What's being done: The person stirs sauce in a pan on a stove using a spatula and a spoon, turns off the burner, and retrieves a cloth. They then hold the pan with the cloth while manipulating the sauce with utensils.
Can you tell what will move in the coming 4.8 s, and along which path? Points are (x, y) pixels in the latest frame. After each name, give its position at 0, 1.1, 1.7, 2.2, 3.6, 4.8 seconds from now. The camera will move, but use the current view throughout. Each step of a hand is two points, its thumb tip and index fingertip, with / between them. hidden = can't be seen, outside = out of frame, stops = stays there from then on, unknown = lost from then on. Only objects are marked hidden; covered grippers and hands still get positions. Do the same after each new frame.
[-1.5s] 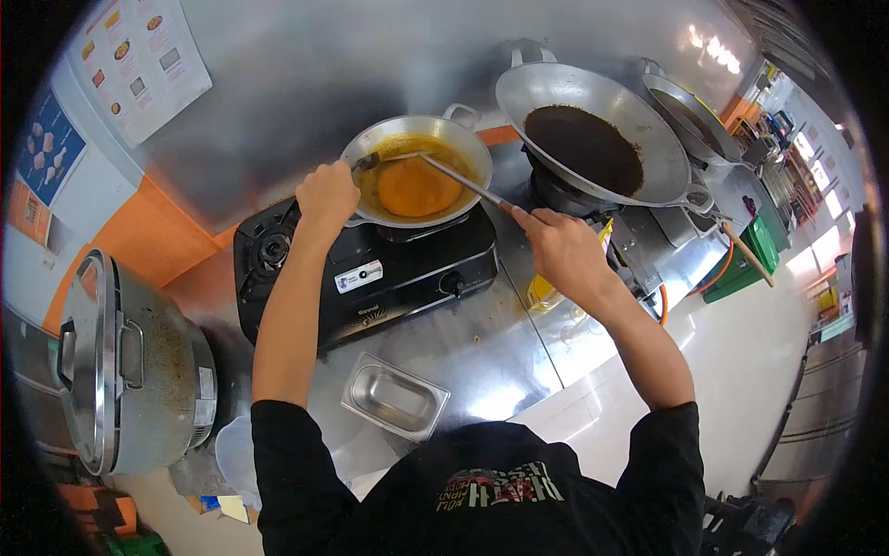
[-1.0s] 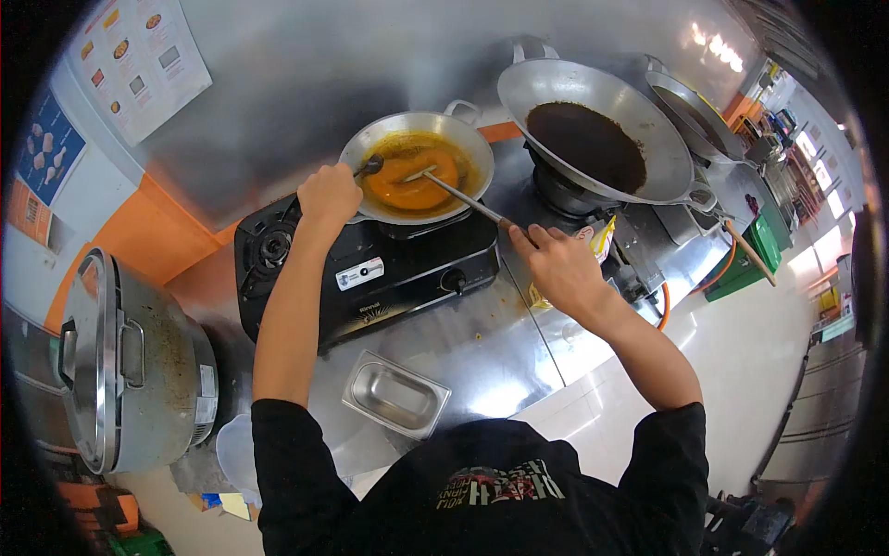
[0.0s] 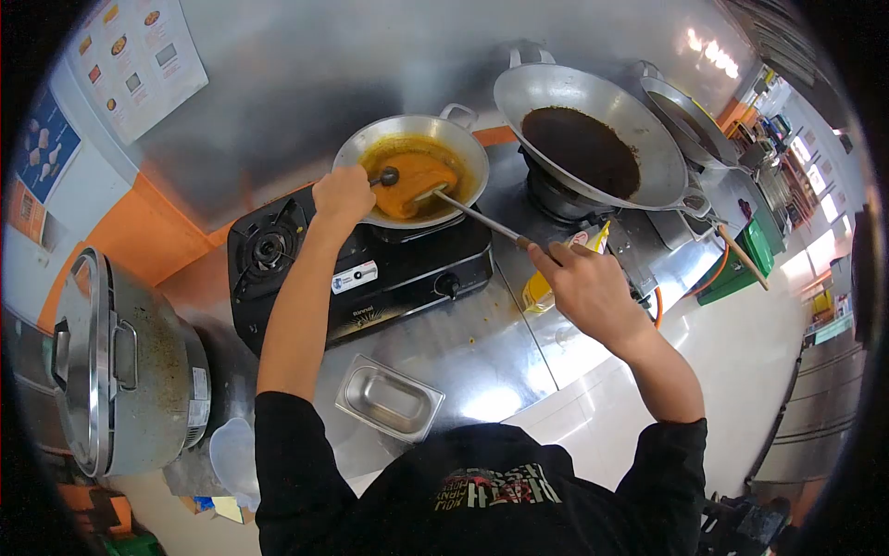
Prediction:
metal spatula with wooden handle: (497, 227) (495, 233) (490, 235) (488, 236) (484, 237) (477, 224)
metal spoon: (375, 181) (382, 187) (378, 180) (384, 198) (404, 185) (384, 188)
left hand: (361, 189)/(356, 186) (370, 190)/(363, 191) (367, 183)/(361, 184) (376, 195)/(368, 195) (389, 194)/(386, 190) (374, 192)/(365, 194)
right hand: (558, 273)/(538, 242) (551, 285)/(534, 253) (544, 291)/(530, 259) (542, 292)/(528, 261) (534, 297)/(522, 265) (521, 275)/(509, 245)

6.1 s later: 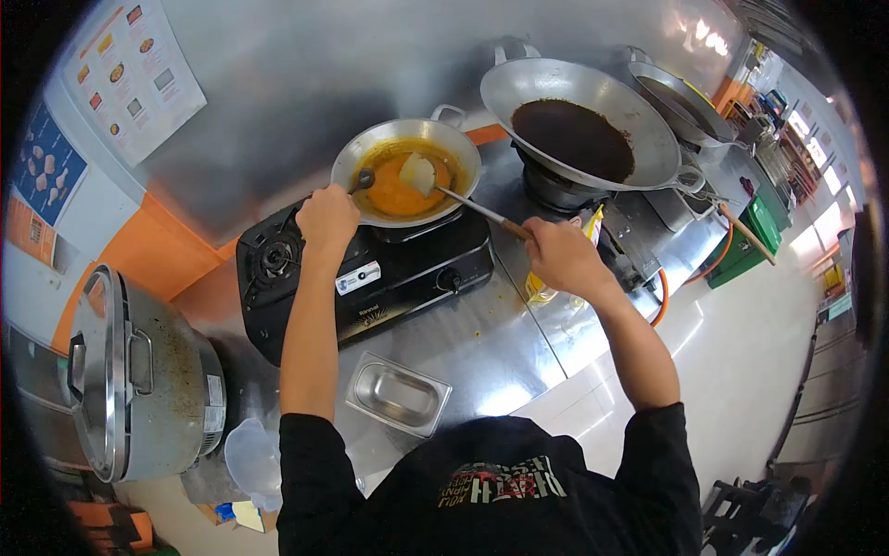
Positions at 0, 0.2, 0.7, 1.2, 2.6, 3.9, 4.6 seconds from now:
metal spoon: (356, 188) (352, 190) (349, 196) (358, 194) (371, 205) (397, 216) (421, 215)
left hand: (347, 197)/(338, 199) (341, 200)/(332, 205) (339, 206)/(332, 207) (345, 206)/(339, 209) (357, 215)/(351, 215) (410, 237)/(400, 227) (326, 427)/(309, 366)
right hand: (529, 241)/(529, 231) (533, 225)/(534, 222) (524, 226)/(522, 225) (530, 205)/(534, 209) (524, 217)/(526, 213) (459, 278)/(461, 278) (474, 300)/(469, 305)

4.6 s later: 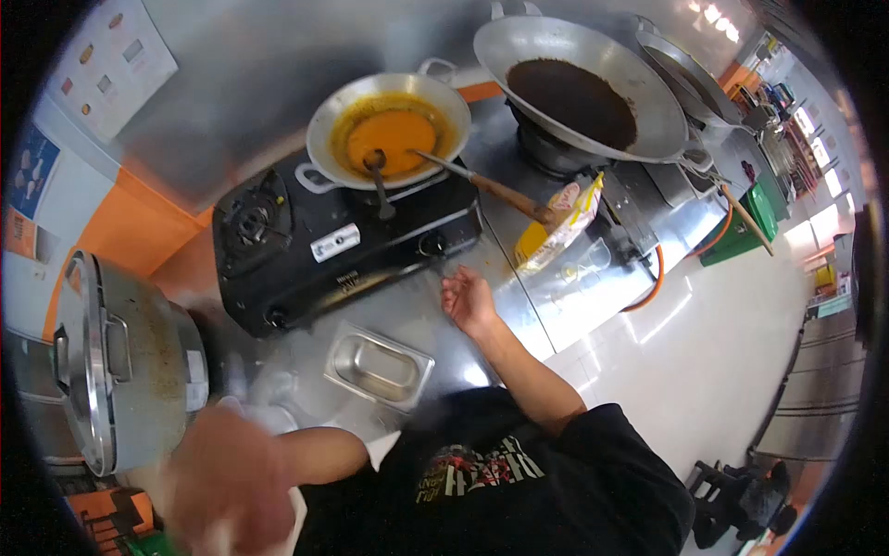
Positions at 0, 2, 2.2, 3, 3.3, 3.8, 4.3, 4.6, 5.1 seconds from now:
maroon cloth: (749, 171) (749, 171) (749, 171) (749, 171) (749, 171) (749, 170) (764, 322) (764, 346) (750, 413)

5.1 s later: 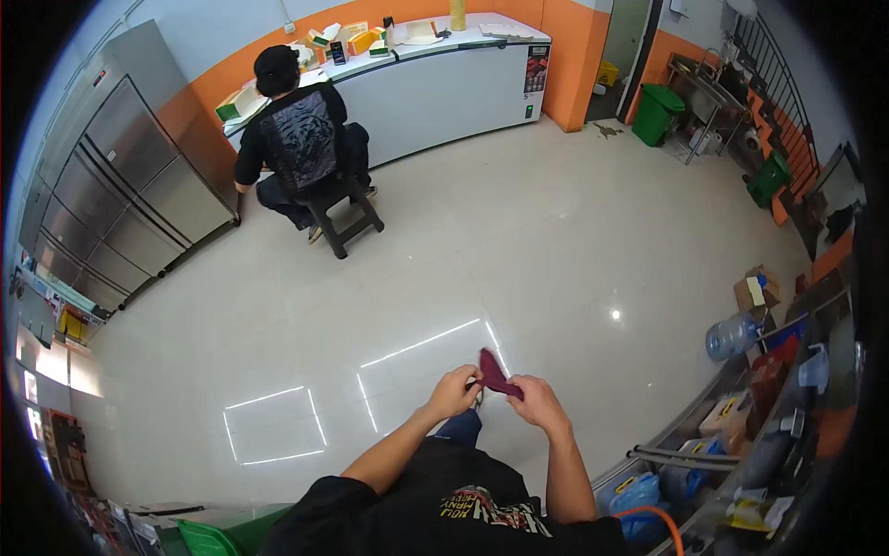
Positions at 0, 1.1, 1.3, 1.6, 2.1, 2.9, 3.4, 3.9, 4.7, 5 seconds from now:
maroon cloth: (496, 375) (765, 410) (790, 425) (774, 437) (775, 452) (773, 453) (767, 450) stops
clear plastic measuring cup: hidden (756, 488) (756, 488) (756, 488) (756, 488) (756, 488) (756, 488) (763, 480) (823, 386) (831, 300)
left hand: (480, 386)/(480, 378) (779, 377)/(783, 379) (799, 389)/(803, 392) (786, 395)/(788, 400) (787, 438)/(792, 444) (789, 442)/(787, 450) (784, 443)/(783, 450) (778, 446)/(777, 455) (825, 375)/(824, 385) (833, 292)/(831, 305)
right hand: (509, 398)/(513, 387) (763, 447)/(768, 448) (785, 453)/(790, 454) (763, 448)/(766, 449) (772, 463)/(777, 475) (780, 460)/(778, 464) (771, 463)/(767, 467) (766, 476)/(764, 488) (825, 382)/(825, 387) (824, 322)/(824, 323)

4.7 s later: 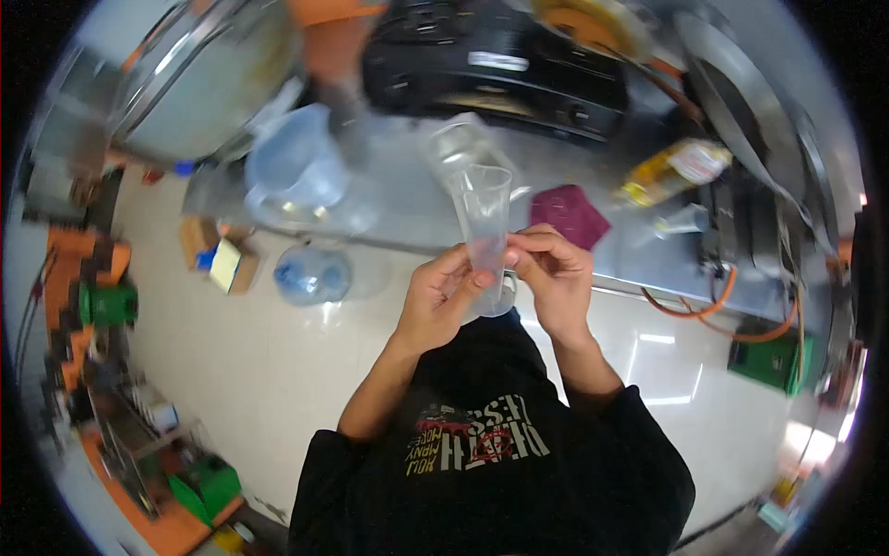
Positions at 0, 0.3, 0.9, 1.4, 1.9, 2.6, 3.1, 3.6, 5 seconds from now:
clear plastic measuring cup: (486, 234) (207, 332) (131, 373) (157, 384) (109, 308) (87, 411) (97, 429) hidden hidden
left hand: (488, 278)/(492, 242) (199, 363)/(213, 319) (118, 380)/(125, 370) (148, 380)/(152, 381) (102, 305)/(108, 303) (77, 392)/(82, 392) (120, 315)/(125, 319) (166, 348)/(166, 350) (501, 297)/(510, 285)
right hand: (502, 261)/(508, 239) (269, 308)/(269, 303) (137, 338)/(139, 339) (244, 286)/(248, 282) (162, 279)/(165, 278) (132, 258)/(135, 259) (136, 270)/(139, 270) (203, 398)/(207, 400) (550, 326)/(558, 325)

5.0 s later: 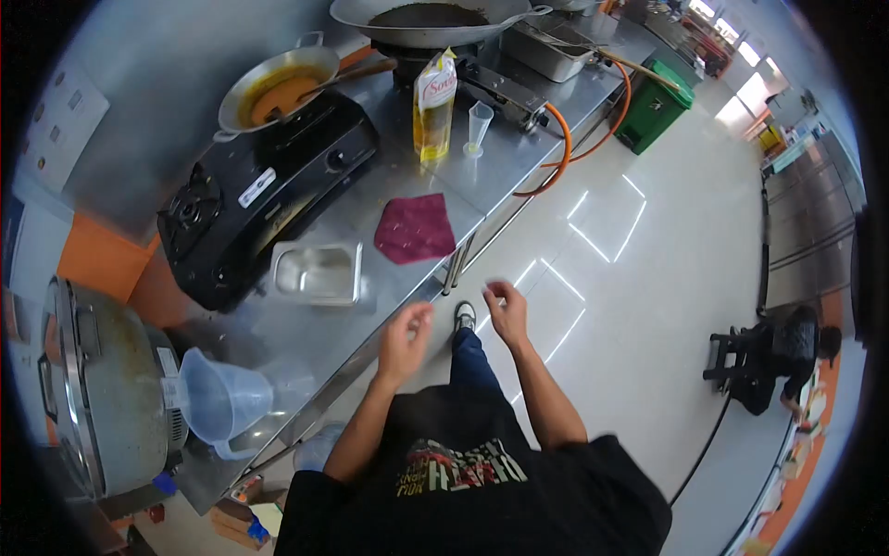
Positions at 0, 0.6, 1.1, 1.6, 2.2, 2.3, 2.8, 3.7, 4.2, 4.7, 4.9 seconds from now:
metal spoon: (279, 125) (279, 125) (279, 125) (279, 125) (279, 125) (279, 125) (269, 122) (260, 117) (259, 125) stops
maroon cloth: (414, 228) (414, 228) (414, 228) (422, 211) (433, 145) (432, 143) (419, 170) (416, 169) (416, 168) (391, 96) (350, 57)
clear plastic measuring cup: (478, 128) (506, 101) (522, 108) hidden hidden hidden hidden hidden hidden hidden hidden
yellow cooking oil pouch: (433, 107) (439, 100) (486, 92) stops
left hand: (429, 323)/(425, 308) (449, 105)/(427, 100) (506, 110)/(468, 100) (398, 149)/(385, 147) (331, 100)/(348, 107) (298, 116)/(322, 128) (269, 114)/(283, 116) (247, 149)/(244, 146) (245, 159)/(244, 153) stops
right hand: (486, 295)/(491, 288) (494, 135)/(502, 125) (509, 133)/(517, 124) (421, 244)/(410, 196) (429, 126)/(427, 130) (423, 127)/(424, 130) (412, 152)/(416, 159) (409, 151)/(415, 157) (408, 152)/(413, 156) (391, 80)/(391, 79) (346, 49)/(346, 47)

